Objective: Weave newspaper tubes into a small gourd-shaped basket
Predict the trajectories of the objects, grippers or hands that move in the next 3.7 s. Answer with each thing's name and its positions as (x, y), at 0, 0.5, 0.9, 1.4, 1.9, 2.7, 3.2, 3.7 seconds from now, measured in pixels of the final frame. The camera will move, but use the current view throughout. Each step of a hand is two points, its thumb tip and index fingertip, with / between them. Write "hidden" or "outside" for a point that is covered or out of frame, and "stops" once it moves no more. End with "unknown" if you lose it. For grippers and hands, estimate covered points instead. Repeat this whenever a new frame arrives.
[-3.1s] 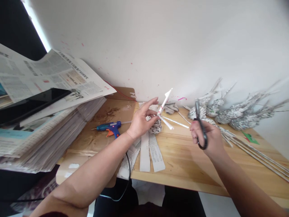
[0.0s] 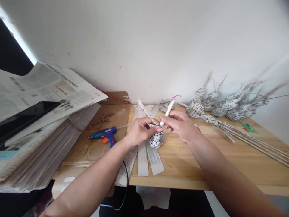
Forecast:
left hand: (165, 131)/(161, 127) (165, 132)/(162, 129) (164, 131)/(161, 128) (165, 133)/(163, 130) (164, 130)/(160, 127) (162, 127)/(158, 126) (163, 125)/(157, 124) (162, 123)/(156, 124)
right hand: (157, 116)/(161, 123) (166, 109)/(168, 117) (171, 107)/(167, 116) (170, 105)/(171, 116) (168, 113)/(162, 104) (163, 112)/(159, 110) (158, 122)/(160, 133) (160, 121)/(161, 128)

